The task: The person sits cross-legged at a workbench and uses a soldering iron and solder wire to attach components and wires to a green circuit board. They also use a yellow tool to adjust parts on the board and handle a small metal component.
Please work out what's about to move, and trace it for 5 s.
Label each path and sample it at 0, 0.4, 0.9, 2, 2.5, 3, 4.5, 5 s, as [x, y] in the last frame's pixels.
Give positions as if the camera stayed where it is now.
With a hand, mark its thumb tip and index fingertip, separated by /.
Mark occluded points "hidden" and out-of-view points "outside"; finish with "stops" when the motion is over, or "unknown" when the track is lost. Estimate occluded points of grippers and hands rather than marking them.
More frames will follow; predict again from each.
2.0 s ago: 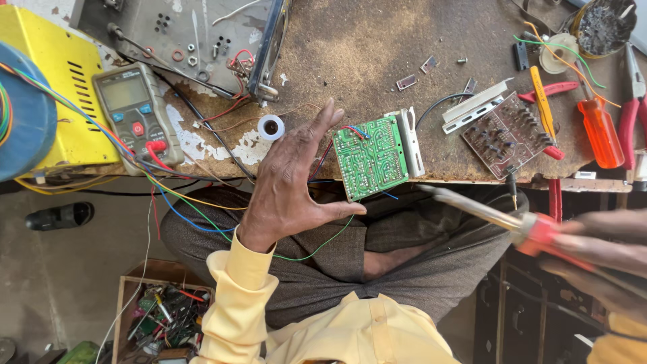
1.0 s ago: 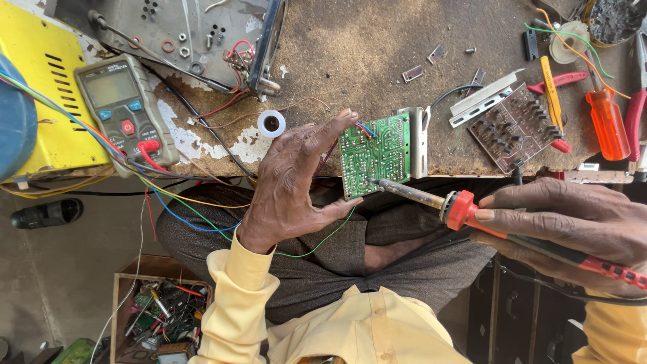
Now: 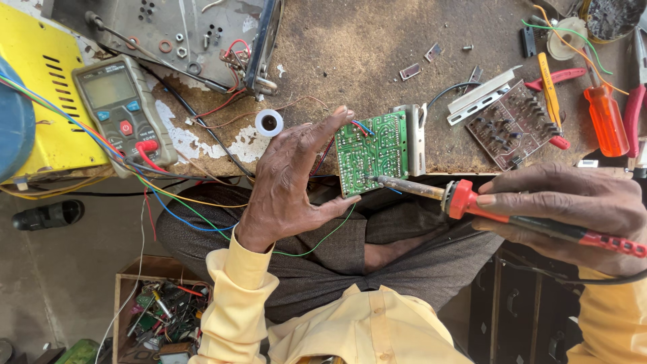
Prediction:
red and black soldering iron: [462, 200] [464, 188] [460, 187] [468, 196] [475, 243] [484, 256] hidden [409, 209]
green circuit board with heat sink: [375, 151] [374, 150] [373, 151] [369, 147] [368, 124] stops
small red-handled wire cutters: [553, 78] [553, 78] [553, 78] [553, 78] [553, 78] [553, 78] outside [507, 260]
left hand: [353, 201]/[339, 113] [353, 201]/[338, 111] [352, 202]/[337, 109] [350, 196]/[335, 109] [420, 214]/[398, 188] [486, 163]/[471, 170] unknown
right hand: [486, 221]/[484, 192] [482, 211]/[485, 176] [481, 211]/[484, 178] [493, 224]/[503, 197] [498, 249]/[484, 244] [506, 258]/[495, 250] [589, 50]/[588, 27] [532, 242]/[550, 233]

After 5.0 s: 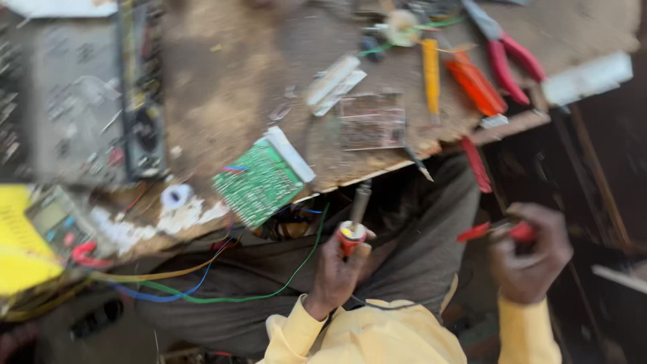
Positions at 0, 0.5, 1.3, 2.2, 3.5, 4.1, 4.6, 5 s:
red and black soldering iron: [352, 233] [345, 248] [344, 259] [341, 263] [343, 264] [339, 262] [339, 257] [367, 211]
small red-handled wire cutters: [500, 232] [397, 271] [425, 236] [402, 328] [400, 210] [409, 221] [433, 129] [475, 26]
left hand: [362, 246]/[363, 236] [356, 258]/[357, 242] [356, 270]/[355, 251] [352, 274]/[349, 254] [360, 275]/[350, 254] [352, 271]/[346, 250] [348, 268]/[354, 247] [367, 235]/[355, 190]
right hand: [511, 205]/[524, 189] [408, 281]/[389, 249] [401, 247]/[396, 220] [385, 346]/[389, 333] [412, 225]/[370, 180] [382, 234]/[383, 240] [412, 144]/[418, 107] [435, 121]/[445, 87]

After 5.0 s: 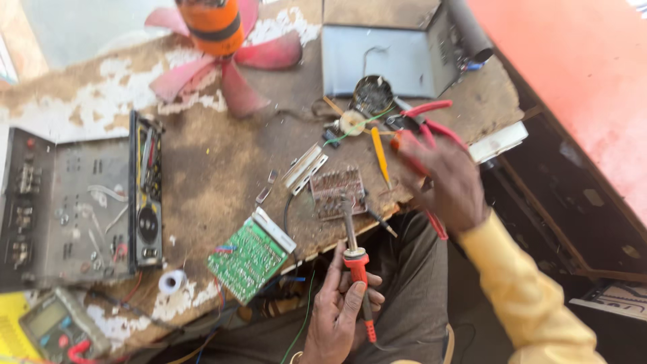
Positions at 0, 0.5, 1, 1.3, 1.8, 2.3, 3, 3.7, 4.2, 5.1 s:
red and black soldering iron: [356, 261] [392, 210] [408, 112] [406, 113] [448, 142] [403, 221] [332, 270] [321, 274] stops
green circuit board with heat sink: [250, 259] [250, 259] [250, 259] [250, 259] [250, 259] [250, 259] [261, 269] stops
left hand: [358, 282]/[343, 243] [424, 278]/[364, 204] [238, 313]/[194, 294] [256, 307]/[208, 283] [272, 310]/[201, 271] [284, 305]/[213, 266] [281, 308]/[206, 262] stops
right hand: [400, 181]/[403, 156] [393, 240]/[398, 215] [407, 122]/[414, 109] [403, 125]/[410, 112] [448, 155]/[446, 157] [417, 234]/[422, 211] [348, 286]/[334, 260] [336, 289]/[325, 263] [340, 288]/[330, 261] [340, 283]/[331, 255]

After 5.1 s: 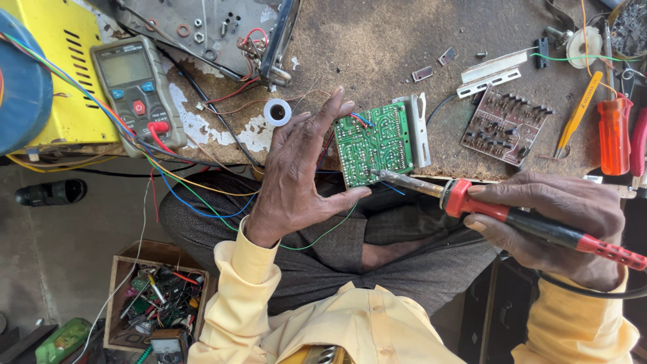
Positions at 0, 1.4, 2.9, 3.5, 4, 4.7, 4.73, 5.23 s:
red and black soldering iron: [458, 198] [467, 211] [450, 207] [446, 211] [462, 213] [483, 224] [504, 233] outside
left hand: [367, 196]/[334, 91] [367, 195]/[337, 92] [367, 196]/[339, 94] [366, 195]/[336, 94] [367, 195]/[339, 96] [362, 191]/[335, 91] [362, 191]/[335, 91] [368, 187]/[347, 85]
right hand: [468, 220]/[483, 185] [464, 236]/[479, 202] [452, 235]/[461, 201] [452, 243]/[455, 208] [466, 249]/[470, 219] [517, 235]/[495, 221] [535, 242]/[513, 227] outside

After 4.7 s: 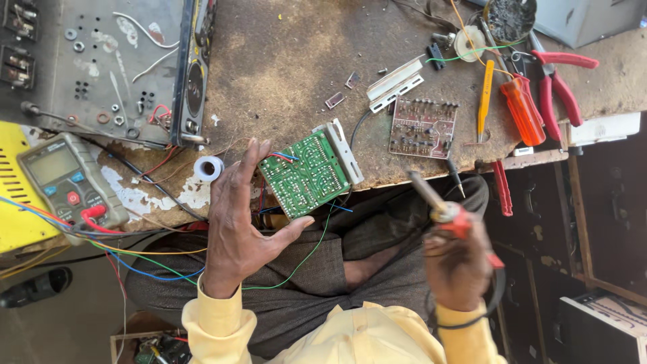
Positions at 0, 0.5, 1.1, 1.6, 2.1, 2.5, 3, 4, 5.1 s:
red and black soldering iron: [455, 220] [601, 65] [466, 197] [379, 219] [377, 218] [377, 219] [378, 218] [381, 218] [372, 225]
left hand: [308, 219]/[250, 142] [314, 213]/[260, 133] [313, 223]/[259, 147] stops
right hand: [482, 223]/[462, 213] [612, 74]/[622, 61] [480, 205]/[486, 188] [397, 236]/[393, 212] [397, 239]/[388, 212] [393, 239]/[387, 213] [393, 235]/[389, 212] [397, 232]/[395, 202] [384, 244]/[375, 225]

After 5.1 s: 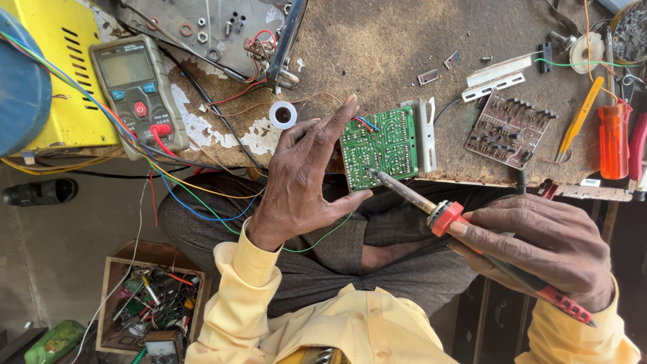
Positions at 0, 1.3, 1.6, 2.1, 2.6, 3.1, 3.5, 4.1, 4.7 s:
red and black soldering iron: [446, 218] [435, 236] [430, 241] [450, 234] [439, 230] [434, 231] [434, 232] [463, 234] [443, 225]
right hand: [449, 241]/[455, 219] [462, 277]/[439, 252] [456, 282]/[429, 257] [463, 268]/[451, 248] [443, 258]/[447, 238] [448, 265]/[441, 242] [456, 272]/[439, 248] [460, 261]/[473, 239] [447, 250]/[456, 226]

